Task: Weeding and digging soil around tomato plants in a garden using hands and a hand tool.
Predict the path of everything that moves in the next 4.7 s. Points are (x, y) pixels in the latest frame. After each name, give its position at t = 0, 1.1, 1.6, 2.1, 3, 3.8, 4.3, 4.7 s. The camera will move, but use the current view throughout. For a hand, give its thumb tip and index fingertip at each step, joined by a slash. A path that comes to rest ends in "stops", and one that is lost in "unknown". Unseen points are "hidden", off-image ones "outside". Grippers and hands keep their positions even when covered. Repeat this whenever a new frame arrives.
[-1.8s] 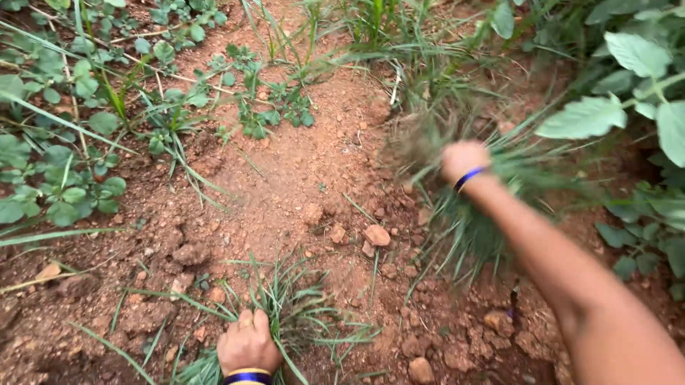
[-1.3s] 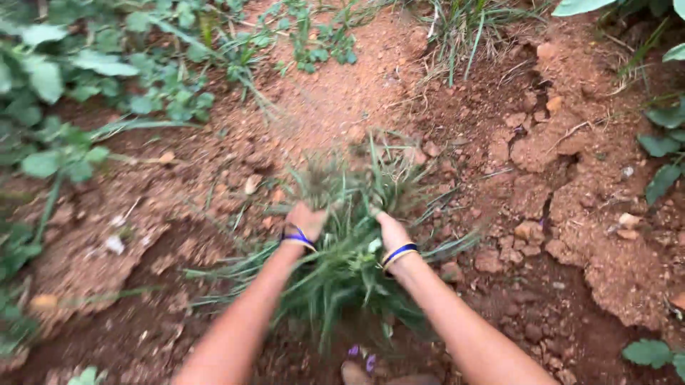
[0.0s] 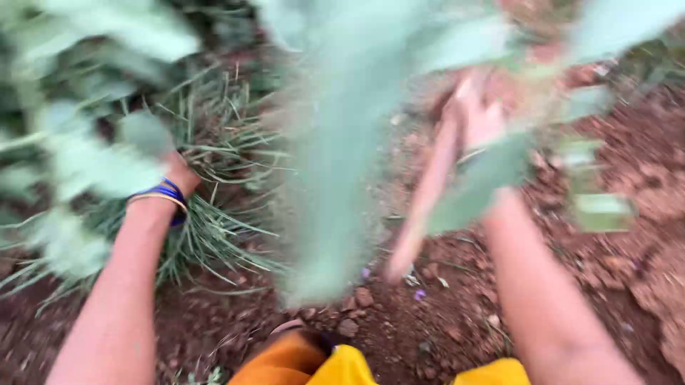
wooden-handled hand hoe: (430, 182) (238, 174) (176, 180) (119, 161) (299, 193) (281, 219) stops
bunch of long grass: (182, 192) outside outside outside outside (27, 269) (28, 243) outside
left hand: (183, 155)/(175, 152) (47, 46)/outside outside outside (247, 226)/(239, 203) (197, 196)/(188, 188) (143, 186)/(117, 181) (174, 283)/(171, 265)
right hand: (473, 138)/(434, 135) (330, 204)/(330, 231) (245, 197)/(245, 202) (216, 211)/(203, 244) (364, 218)/(371, 213) unknown

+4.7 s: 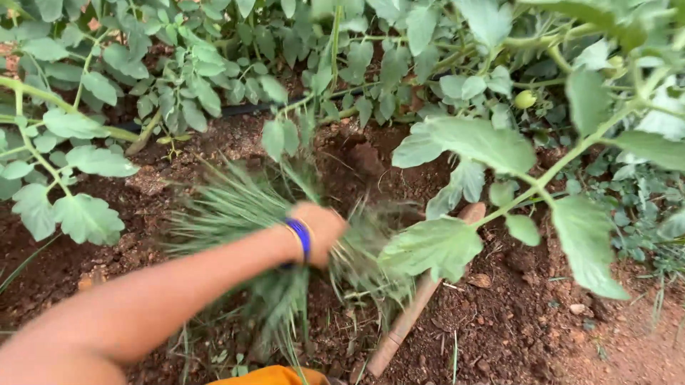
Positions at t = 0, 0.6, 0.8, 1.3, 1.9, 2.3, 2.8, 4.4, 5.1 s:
wooden-handled hand hoe: (425, 291) (413, 300) (486, 339) (529, 323) outside outside outside outside outside
bunch of long grass: (284, 241) (175, 289) (175, 289) hidden hidden hidden hidden hidden hidden
left hand: (318, 251)/(324, 233) (379, 242)/(376, 230) (434, 293)/(447, 282) (461, 319)/(479, 285) (585, 311)/(586, 273) (566, 302)/(578, 276) (551, 314)/(563, 288) (537, 309)/(546, 300) (567, 322)/(577, 313)

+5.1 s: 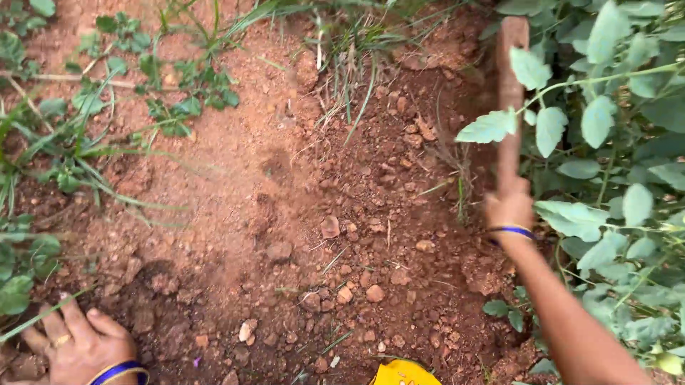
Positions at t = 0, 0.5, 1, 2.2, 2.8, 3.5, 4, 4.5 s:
wooden-handled hand hoe: (510, 123) (350, 209) (350, 209) (350, 209) (350, 209) (350, 209) (350, 209) (380, 252)
small tuft of dry grass roots: (458, 180) (458, 180) (414, 236) (425, 230) (425, 230) hidden hidden hidden
right hand: (488, 200)/(513, 191) (484, 170)/(493, 175) (425, 230)/(431, 246) (455, 168)/(451, 176) (525, 119)/(524, 129) (398, 218)/(407, 222) (421, 205)/(433, 206) (383, 237)/(395, 227)

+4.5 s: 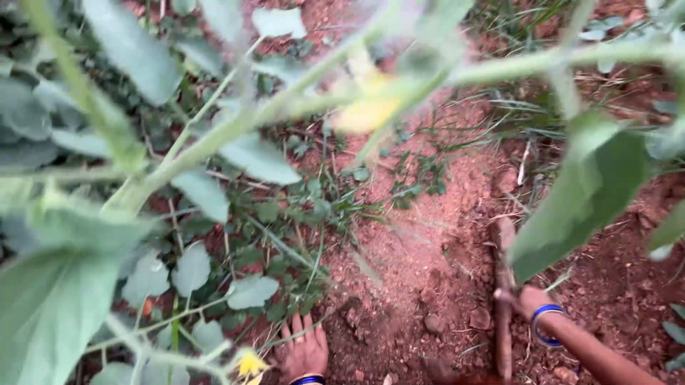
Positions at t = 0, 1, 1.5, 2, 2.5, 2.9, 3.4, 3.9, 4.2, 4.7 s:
wooden-handled hand hoe: (503, 294) outside (178, 342) outside stops
bunch of round-leaved weeds: hidden (126, 226) (126, 226) (126, 226) (146, 186) (171, 179) (11, 243) (91, 163) (149, 182) (249, 242)
left hand: (318, 327)/(303, 309) outside (177, 296)/(76, 268) (149, 265)/(148, 256) (189, 274)/(178, 267) (212, 308)/(205, 300) (217, 370)/(208, 348) (228, 382)/(212, 369) (226, 366)/(171, 352) outside/(204, 379)
right hand: (501, 290)/(514, 290) (276, 266)/(281, 262) (255, 198)/(257, 189) (259, 186)/(288, 172) (170, 198)/(196, 189) (218, 203)/(228, 200) (146, 236)/(115, 224) (179, 184)/(193, 180) (207, 211)/(218, 208) (325, 231)/(340, 224)

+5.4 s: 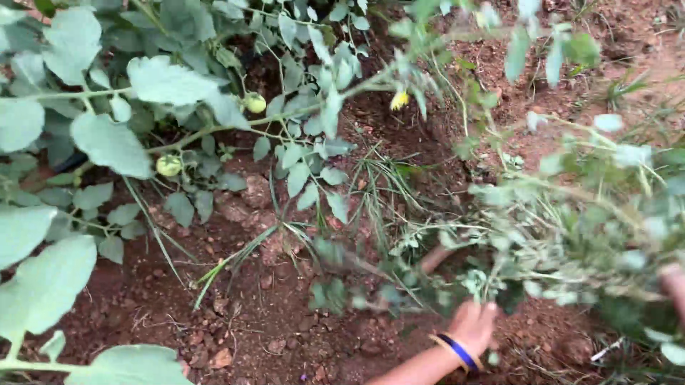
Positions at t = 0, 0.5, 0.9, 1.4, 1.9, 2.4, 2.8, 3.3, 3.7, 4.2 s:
bunch of round-leaved weeds: (546, 241) (421, 327) (371, 334) (397, 312) (371, 309) (369, 299) (314, 269) (262, 237) (249, 228) (246, 235)
left hand: (493, 305)/(491, 326) (380, 327)/(378, 321) (330, 334)/(303, 337) (338, 288)/(342, 279) (309, 248)/(300, 245) (304, 250)/(302, 250) (319, 269)/(312, 271) (65, 232)/(53, 222) (67, 169)/(61, 160) (78, 186)/(69, 180)
right hand: (553, 302)/(547, 296) (416, 255)/(407, 254) (384, 199)/(386, 198) (401, 161)/(411, 158) (346, 192)/(352, 189) (321, 189)/(325, 182) (351, 180)/(351, 178) (357, 142)/(357, 134) (364, 156)/(359, 145) (356, 151)/(350, 140)

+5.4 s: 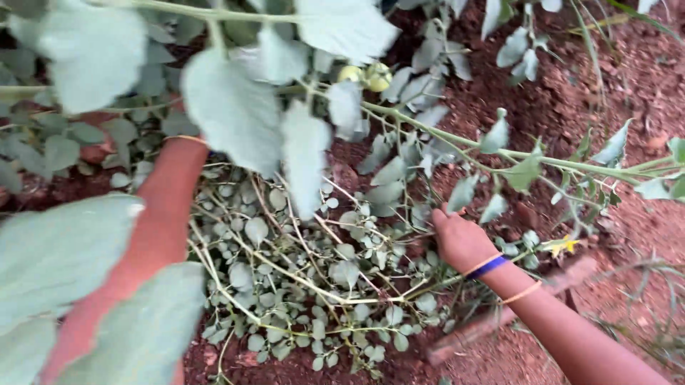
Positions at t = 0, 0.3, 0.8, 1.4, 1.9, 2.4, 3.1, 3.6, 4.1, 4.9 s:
bunch of round-leaved weeds: (305, 262) (307, 268) (384, 356) (383, 383) (471, 378) (416, 311) (427, 323) outside outside (448, 383)
left hand: (223, 125)/(210, 125) (245, 146)/(230, 151) outside/(445, 381) outside (520, 301)/(540, 280) (489, 237)/(483, 238) (473, 235)/(466, 233) outside outside (484, 361)/(483, 360)
right hand: (443, 230)/(442, 221) (489, 241)/(485, 228) (525, 326)/(531, 334) outside (539, 362)/(543, 357) outside/(507, 381) outside outside outside/(521, 381) outside

